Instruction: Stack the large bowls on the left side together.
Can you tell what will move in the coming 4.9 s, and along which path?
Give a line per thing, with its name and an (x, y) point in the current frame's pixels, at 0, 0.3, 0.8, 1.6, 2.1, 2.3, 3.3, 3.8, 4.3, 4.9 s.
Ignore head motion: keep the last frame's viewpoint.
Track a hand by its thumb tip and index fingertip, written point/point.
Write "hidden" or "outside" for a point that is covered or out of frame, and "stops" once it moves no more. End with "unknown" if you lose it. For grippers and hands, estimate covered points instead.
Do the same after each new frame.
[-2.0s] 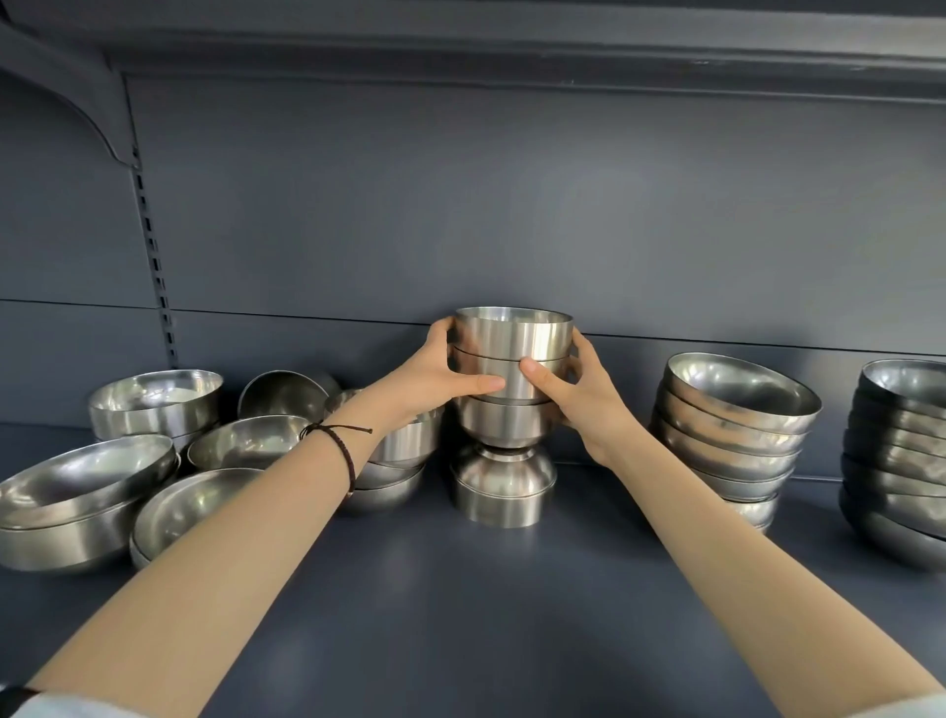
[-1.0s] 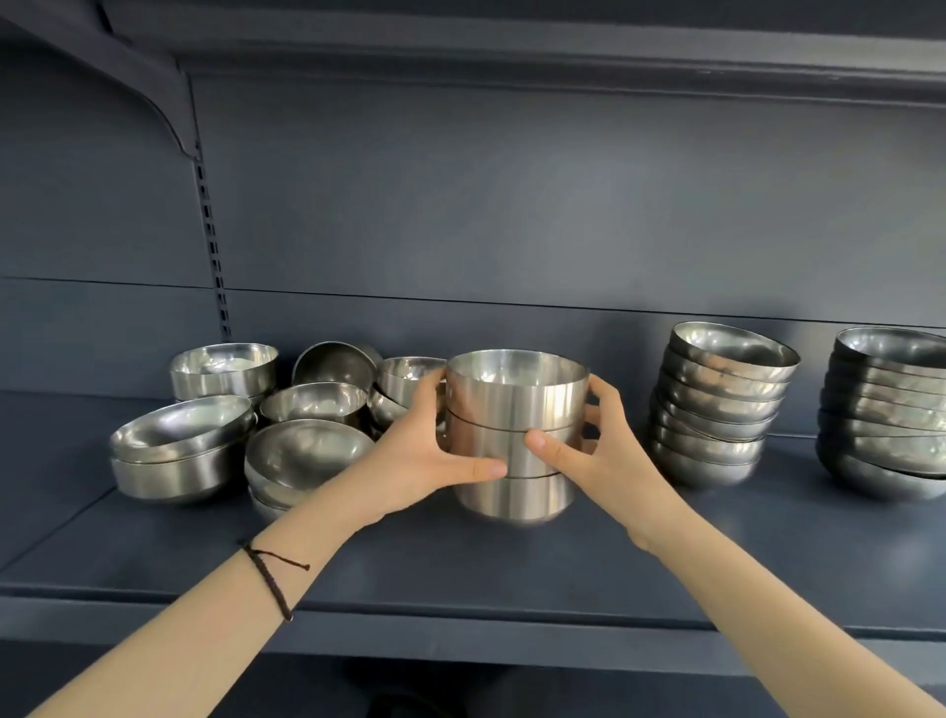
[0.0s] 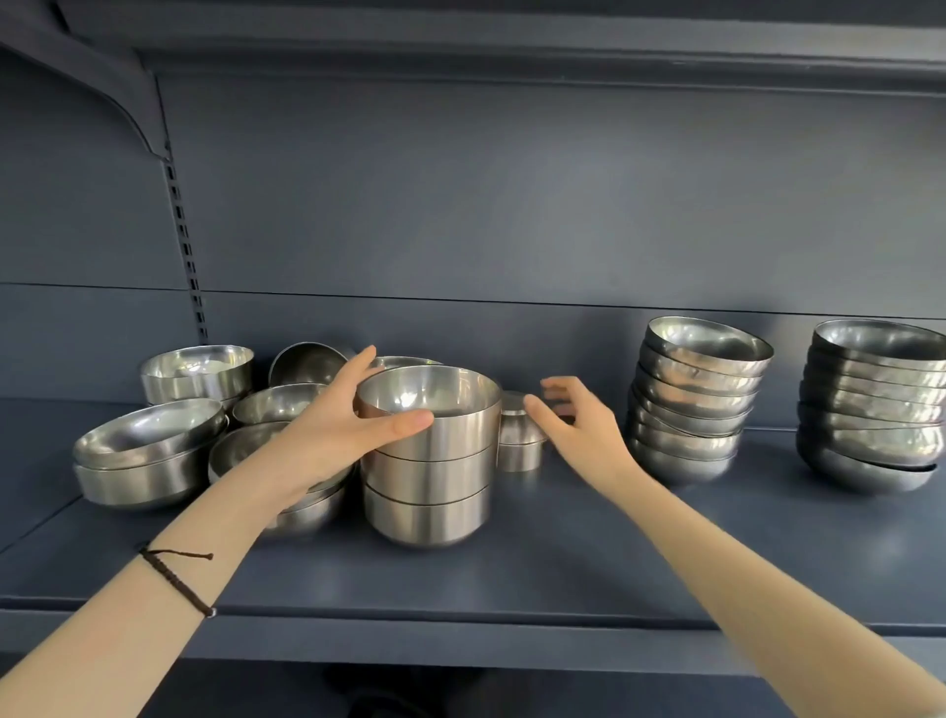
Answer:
stack of three large steel bowls: (429, 456) (433, 453) (434, 451) (413, 458) (413, 458) (413, 458) (413, 458) (429, 466) (510, 444) (507, 446)
large straight-sided steel bowl: (517, 434) (514, 432) (518, 372) (445, 322) (393, 280) (394, 280) (420, 365) (438, 368) (519, 356) (514, 358)
left hand: (442, 410)/(382, 336) (437, 412)/(387, 337) (436, 405)/(391, 335) (448, 306)/(450, 266) (389, 275)/(367, 259) (363, 269)/(348, 241) (404, 401)/(365, 328) (431, 443)/(381, 328) (497, 407)/(466, 331) (397, 403)/(392, 392)
right hand: (526, 401)/(539, 382) (483, 449)/(514, 381) (502, 365)/(542, 335) (430, 291)/(464, 183) (424, 324)/(428, 306) (435, 316)/(429, 300) (471, 380)/(498, 310) (455, 434)/(509, 327) (523, 420)/(579, 324) (518, 423)/(579, 327)

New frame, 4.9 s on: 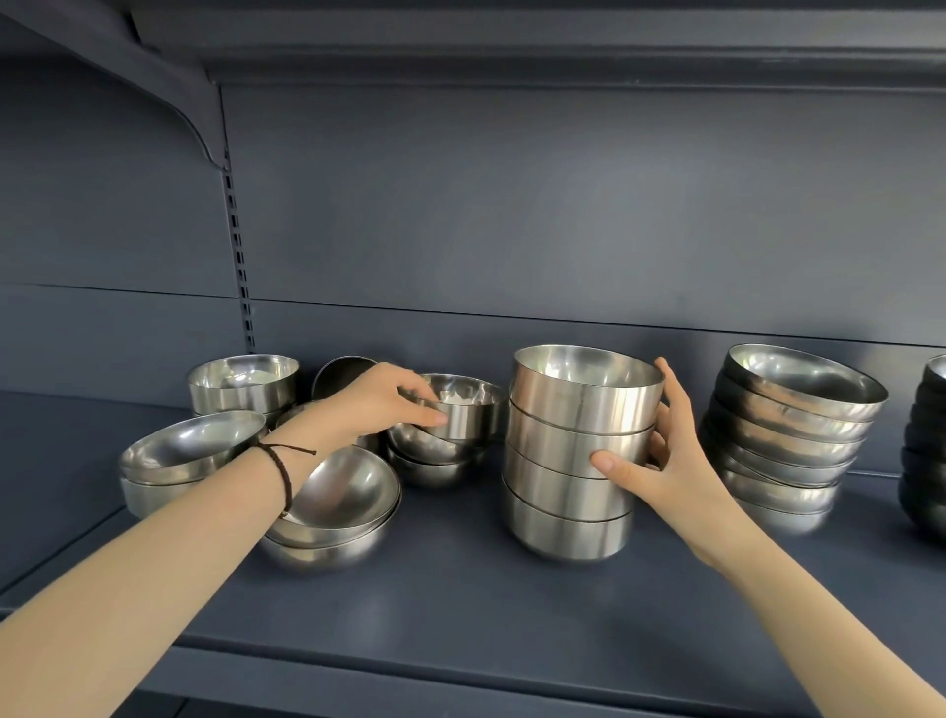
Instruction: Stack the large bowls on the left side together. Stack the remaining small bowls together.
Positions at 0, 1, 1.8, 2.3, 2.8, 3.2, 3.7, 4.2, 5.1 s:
large straight-sided steel bowl: (455, 407) (541, 287) (597, 332) (595, 348) (598, 341) stops
pair of small rounded steel bowls: (334, 508) (334, 508) (334, 508) (334, 508) (334, 508) (334, 508) (334, 508) (319, 507) (403, 378)
left hand: (446, 427)/(441, 415) (506, 273)/(504, 266) (591, 326)/(541, 300) (584, 351)/(507, 314) (577, 388)/(527, 356) (426, 447)/(417, 417) (303, 513)/(343, 422) (309, 521)/(328, 408) (394, 409)/(369, 339)
right hand: (586, 463)/(658, 356) (579, 275)/(585, 255) (633, 336)/(637, 307) (627, 372)/(656, 327) (627, 430)/(647, 384) (627, 455)/(637, 436) (596, 456)/(645, 484) (321, 515)/(382, 446) (376, 365)/(446, 349)

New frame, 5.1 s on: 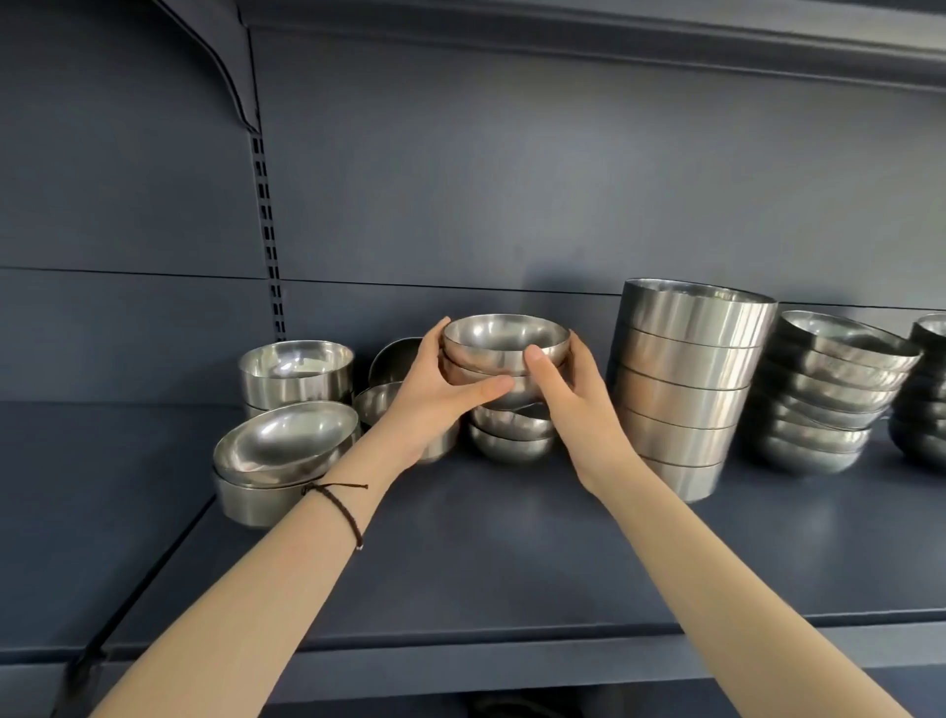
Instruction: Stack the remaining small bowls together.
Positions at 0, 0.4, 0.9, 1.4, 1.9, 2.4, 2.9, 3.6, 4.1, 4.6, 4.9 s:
pair of small rounded steel bowls: (506, 358) (513, 375) (518, 392) (511, 423) (502, 430) (505, 434) (503, 431) (503, 441) stops
pair of small rounded steel bowls: (511, 434) (511, 434) (511, 450) (509, 490) (503, 499) stops
small straight-sided steel bowl: (399, 361) (399, 361) (399, 361) (399, 361) (399, 361) (399, 361) (415, 365) (417, 358) (438, 325) (414, 313) (401, 306)
left hand: (515, 389)/(454, 320) (517, 396)/(467, 337) (520, 420)/(469, 359) (514, 458)/(461, 375) (501, 464)/(443, 375) (500, 474)/(449, 378) (493, 456)/(443, 373) (394, 337)/(376, 309) (400, 318)/(405, 273) (363, 297)/(373, 274) (345, 272)/(351, 273)
right hand: (522, 345)/(545, 327) (535, 365)/(557, 350) (542, 384)/(561, 366) (555, 418)/(560, 397) (531, 379)/(533, 352) (432, 351)/(418, 312) (427, 353)/(403, 329) (455, 329)/(399, 300) (465, 276)/(440, 256) (434, 354)/(439, 257) (424, 356)/(436, 245)

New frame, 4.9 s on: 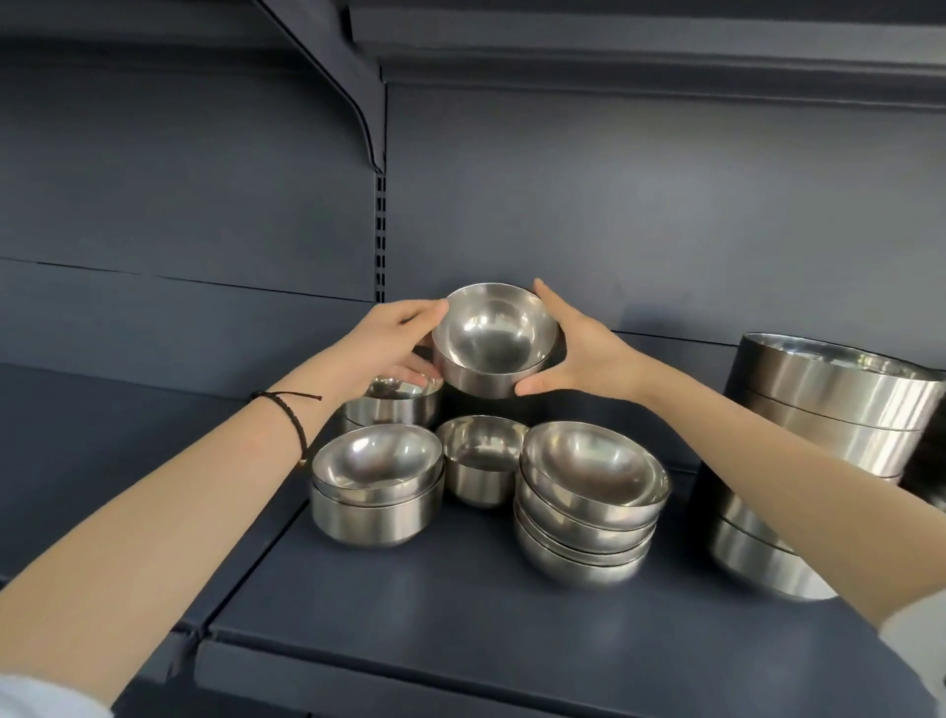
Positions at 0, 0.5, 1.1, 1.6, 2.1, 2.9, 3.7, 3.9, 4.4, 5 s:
pair of small rounded steel bowls: (591, 484) (591, 484) (591, 484) (591, 484) (591, 484) (591, 484) (591, 484) (591, 484) (594, 501) (616, 487)
pair of small rounded steel bowls: (581, 558) (581, 558) (581, 558) (581, 558) (581, 558) (581, 558) (581, 558) (581, 558) (588, 544) (607, 528)
small straight-sided steel bowl: (495, 339) (411, 341) (388, 357) (390, 364) (380, 358) stops
small rounded steel bowl: (377, 462) (377, 462) (377, 462) (377, 462) (384, 460) (360, 372) (603, 432) (602, 449) (613, 441) (631, 432)
left hand: (448, 305)/(452, 305) (383, 339)/(375, 294) (368, 356)/(373, 335) (372, 367)/(367, 340) (357, 374)/(326, 343) (345, 382)/(360, 353) (599, 446)/(549, 382) (600, 472)/(545, 396) (578, 514)/(539, 409) (553, 461)/(538, 385)
right hand: (514, 392)/(535, 282) (420, 369)/(475, 284) (388, 378)/(446, 315) (399, 386)/(441, 335) (430, 442)/(444, 450) (403, 336)/(425, 365) (626, 454)/(634, 408) (640, 478)/(638, 441) (644, 461)/(668, 395) (631, 464)/(684, 396)

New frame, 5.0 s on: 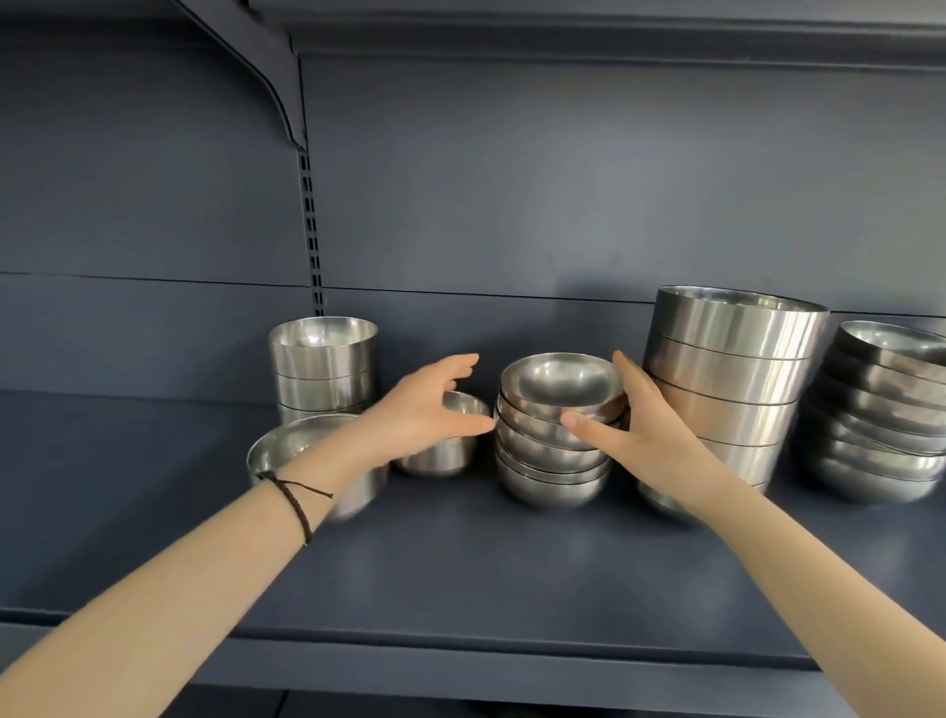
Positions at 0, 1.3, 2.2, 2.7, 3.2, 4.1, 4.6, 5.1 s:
small straight-sided steel bowl: (440, 438) (409, 360) (310, 371) (287, 432) (289, 432) (281, 245) (296, 278) (299, 279)
small straight-sided steel bowl: (307, 459) (307, 459) (307, 459) (307, 459) (303, 499) (295, 301) (306, 327) (312, 325)
left hand: (492, 424)/(475, 353) (430, 375)/(442, 297) (315, 359)/(303, 333) (256, 385)/(272, 378) (300, 485)/(274, 389) (283, 272)/(267, 248) (300, 306)/(289, 287) (314, 367)/(275, 317)
right hand: (564, 418)/(612, 351) (503, 311)/(512, 277) (360, 329)/(397, 308) (357, 392)/(386, 379) (302, 495)/(389, 392) (296, 292)/(342, 236) (310, 318)/(355, 268) (302, 398)/(385, 331)

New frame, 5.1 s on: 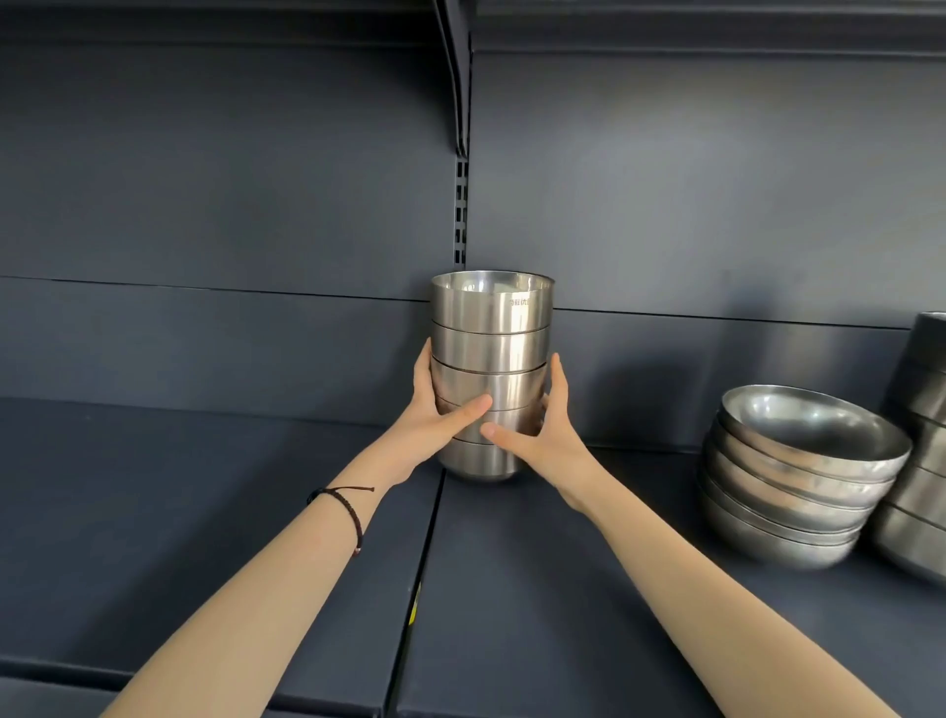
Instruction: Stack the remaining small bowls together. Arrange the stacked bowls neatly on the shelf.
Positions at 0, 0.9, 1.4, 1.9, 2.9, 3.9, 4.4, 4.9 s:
pair of small rounded steel bowls: (792, 491) (792, 491) (792, 491) (792, 491) hidden (761, 479) (476, 458) (213, 432)
pair of small rounded steel bowls: (778, 539) (778, 539) (778, 539) (778, 539) hidden (746, 533) (470, 515) (217, 488)
small straight-sided steel bowl: (488, 389) (446, 363) (321, 380) (324, 374) (346, 371) stops
small rounded steel bowl: (813, 431) (813, 431) (813, 431) (813, 431) (813, 431) (779, 422) (480, 395) (201, 376)
small straight-sided steel bowl: (492, 301) (456, 265) (343, 295) stops
small straight-sided steel bowl: (491, 349) (455, 320) (345, 345) (341, 340) stops
pair of straight-sided steel bowls: (482, 444) (445, 426) (328, 439) (330, 428) (349, 425) stops
left hand: (493, 396)/(431, 337) (455, 394)/(401, 320) (343, 407)/(310, 342) (339, 395)/(314, 342) (693, 527)/(648, 423) (840, 424)/(721, 388) (461, 398)/(420, 355) (125, 379)/(152, 348)
right hand: (479, 430)/(551, 354) (445, 430)/(518, 329) (335, 438)/(416, 358) (333, 430)/(411, 354) (731, 509)/(716, 469) (802, 480)/(896, 411) (469, 466)/(566, 383) (151, 432)/(276, 354)

